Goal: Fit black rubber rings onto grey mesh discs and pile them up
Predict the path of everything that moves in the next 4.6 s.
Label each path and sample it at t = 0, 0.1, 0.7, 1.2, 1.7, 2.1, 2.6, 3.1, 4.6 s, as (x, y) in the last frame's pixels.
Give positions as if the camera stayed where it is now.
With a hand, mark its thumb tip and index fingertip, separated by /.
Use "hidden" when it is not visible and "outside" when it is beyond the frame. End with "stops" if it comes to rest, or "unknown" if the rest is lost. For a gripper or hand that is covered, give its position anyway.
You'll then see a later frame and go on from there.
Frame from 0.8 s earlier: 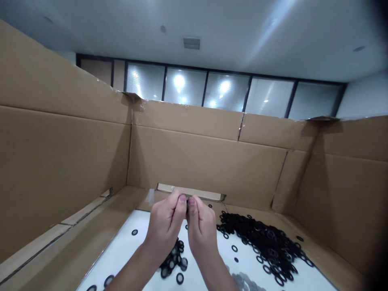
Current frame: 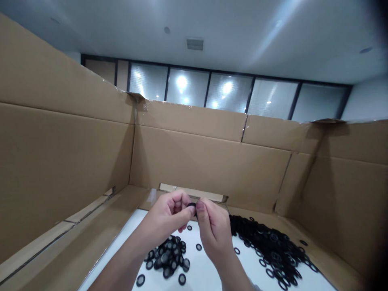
left hand: (196, 206)/(187, 213) (194, 206)/(183, 213) (194, 201)/(192, 211) (192, 197)/(186, 215) (196, 200)/(192, 210) (195, 204)/(193, 206) (196, 206)/(193, 211) (197, 208)/(191, 212) (189, 241)/(186, 239)
right hand: (200, 204)/(202, 224) (199, 206)/(200, 225) (202, 199)/(203, 220) (201, 199)/(199, 219) (202, 196)/(202, 218) (197, 210)/(187, 198) (196, 214)/(187, 202) (195, 214)/(191, 204) (226, 239)/(225, 243)

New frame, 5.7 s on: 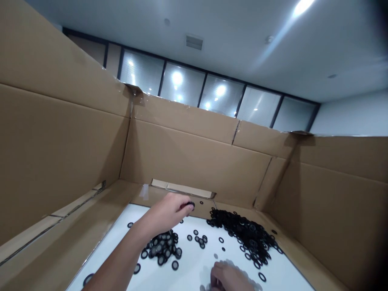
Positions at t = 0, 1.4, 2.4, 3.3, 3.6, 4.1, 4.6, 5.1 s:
black rubber ring: (190, 206) (201, 199) (203, 203) (196, 192) (195, 195) (199, 201) (194, 196) (192, 198)
grey mesh disc: hidden (201, 199) (203, 203) (196, 193) (195, 195) (199, 201) (194, 196) (192, 198)
left hand: (193, 206)/(188, 217) (206, 197)/(205, 204) (205, 201)/(197, 208) (197, 194)/(197, 197) (196, 196)/(195, 198) (201, 205)/(197, 206) (195, 197)/(193, 199) (195, 199)/(192, 201)
right hand: outside (207, 199)/(207, 202) (211, 196)/(210, 214) (200, 197)/(199, 198) (204, 199)/(199, 194) (207, 201)/(205, 205) (211, 200)/(212, 205) (236, 268)/(229, 268)

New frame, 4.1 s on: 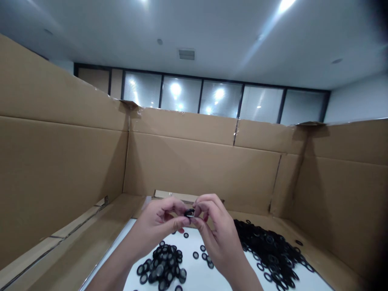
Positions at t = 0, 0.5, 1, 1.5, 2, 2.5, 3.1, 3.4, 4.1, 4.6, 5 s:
black rubber ring: (190, 213) (185, 207) (184, 210) (184, 212) (184, 212) (187, 213) (185, 207) (182, 217) (189, 219) (173, 227) (187, 214)
grey mesh disc: (190, 214) (185, 207) (184, 210) (184, 212) (184, 212) (187, 213) (185, 207) (186, 211) (189, 219) (188, 216) (187, 214)
left hand: (191, 218)/(188, 219) (186, 208)/(186, 211) (185, 211)/(184, 213) (187, 211)/(184, 214) (187, 210)/(183, 220) (191, 210)/(185, 221) (188, 207)/(188, 211) (187, 217)/(180, 222) (192, 217)/(182, 225) (179, 229)/(167, 232) (191, 212)/(187, 223)
right hand: (199, 213)/(197, 218) (207, 211)/(208, 217) outside (192, 212)/(192, 228) (190, 207)/(191, 230) (194, 206)/(196, 229) (193, 206)/(188, 226) (188, 210)/(190, 225) (197, 210)/(200, 229) (176, 217)/(188, 233) (191, 209)/(192, 231)

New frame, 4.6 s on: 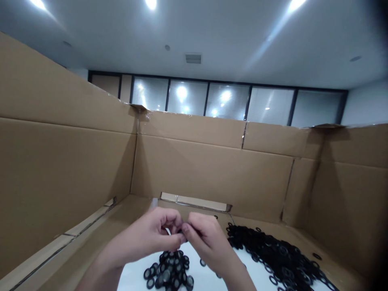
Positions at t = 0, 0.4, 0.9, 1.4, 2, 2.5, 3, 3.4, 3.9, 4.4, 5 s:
black rubber ring: (182, 232) (196, 219) (191, 228) (189, 223) (183, 233) (191, 224) (193, 221) (195, 222) (192, 224) (194, 225) (190, 222)
grey mesh disc: (197, 222) (196, 219) (191, 228) (187, 230) (183, 233) (191, 224) (193, 221) (195, 222) (192, 224) (194, 225) (190, 222)
left hand: (188, 235)/(176, 237) (201, 218)/(196, 229) (195, 227)/(181, 231) (197, 222)/(185, 229) (189, 234)/(174, 235) (195, 224)/(184, 227) (197, 219)/(183, 227) (197, 219)/(185, 228) (196, 221)/(184, 228) (196, 223)/(184, 230) (193, 216)/(184, 227)
right hand: (185, 222)/(197, 239) (200, 215)/(202, 237) (200, 220)/(203, 244) (191, 219)/(199, 239) (189, 224)/(195, 244) (198, 223)/(201, 241) (200, 219)/(205, 239) (202, 219)/(205, 237) (197, 220)/(203, 244) (199, 219)/(204, 242) (193, 218)/(200, 239)

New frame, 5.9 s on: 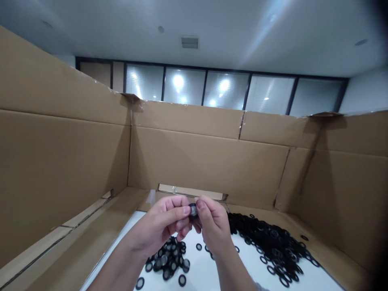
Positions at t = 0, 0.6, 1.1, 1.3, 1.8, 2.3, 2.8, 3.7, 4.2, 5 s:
black rubber ring: (193, 211) (192, 209) (194, 209) (195, 204) (186, 211) (194, 208) (189, 201) stops
grey mesh disc: (193, 211) (192, 209) (194, 209) (195, 204) (186, 211) (194, 208) (189, 201) stops
left hand: (193, 206)/(182, 219) (191, 205)/(189, 217) (193, 205)/(192, 215) (194, 203)/(195, 209) (190, 208)/(183, 216) (191, 208)/(189, 213) (185, 196)/(185, 217) (181, 190)/(180, 212) (182, 197)/(181, 217) (183, 193)/(182, 213)
right hand: (197, 200)/(198, 222) (199, 199)/(197, 221) (202, 200)/(203, 223) (200, 199)/(201, 220) (192, 205)/(195, 228) (200, 201)/(199, 223) (194, 197)/(194, 218) (190, 196)/(189, 216) (186, 202)/(192, 212) (192, 195)/(191, 215)

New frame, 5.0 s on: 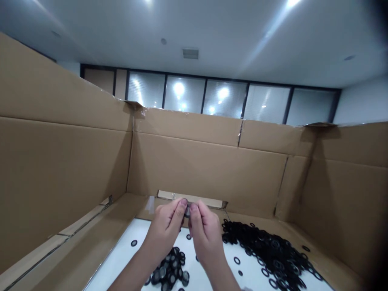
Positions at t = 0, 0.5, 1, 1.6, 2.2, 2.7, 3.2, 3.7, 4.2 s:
black rubber ring: (188, 210) (187, 216) (189, 207) (186, 213) (190, 215) (191, 213) (187, 219) (186, 218) (187, 214)
grey mesh disc: (188, 210) (187, 216) (189, 207) (186, 213) (189, 213) (191, 213) (187, 219) (186, 218) (187, 214)
left hand: (185, 202)/(183, 223) (185, 205)/(181, 225) (184, 200)/(183, 221) (182, 205)/(178, 225) (184, 207)/(182, 228) (193, 212)/(189, 215) (191, 217)/(189, 221) (192, 215)/(187, 220) (184, 202)/(185, 222)
right hand: (194, 205)/(193, 225) (192, 209)/(189, 227) (197, 204)/(196, 224) (193, 211)/(190, 229) (197, 210)/(193, 229) (197, 207)/(195, 223) (186, 224)/(183, 217) (187, 223)/(187, 215) (184, 221)/(189, 210)

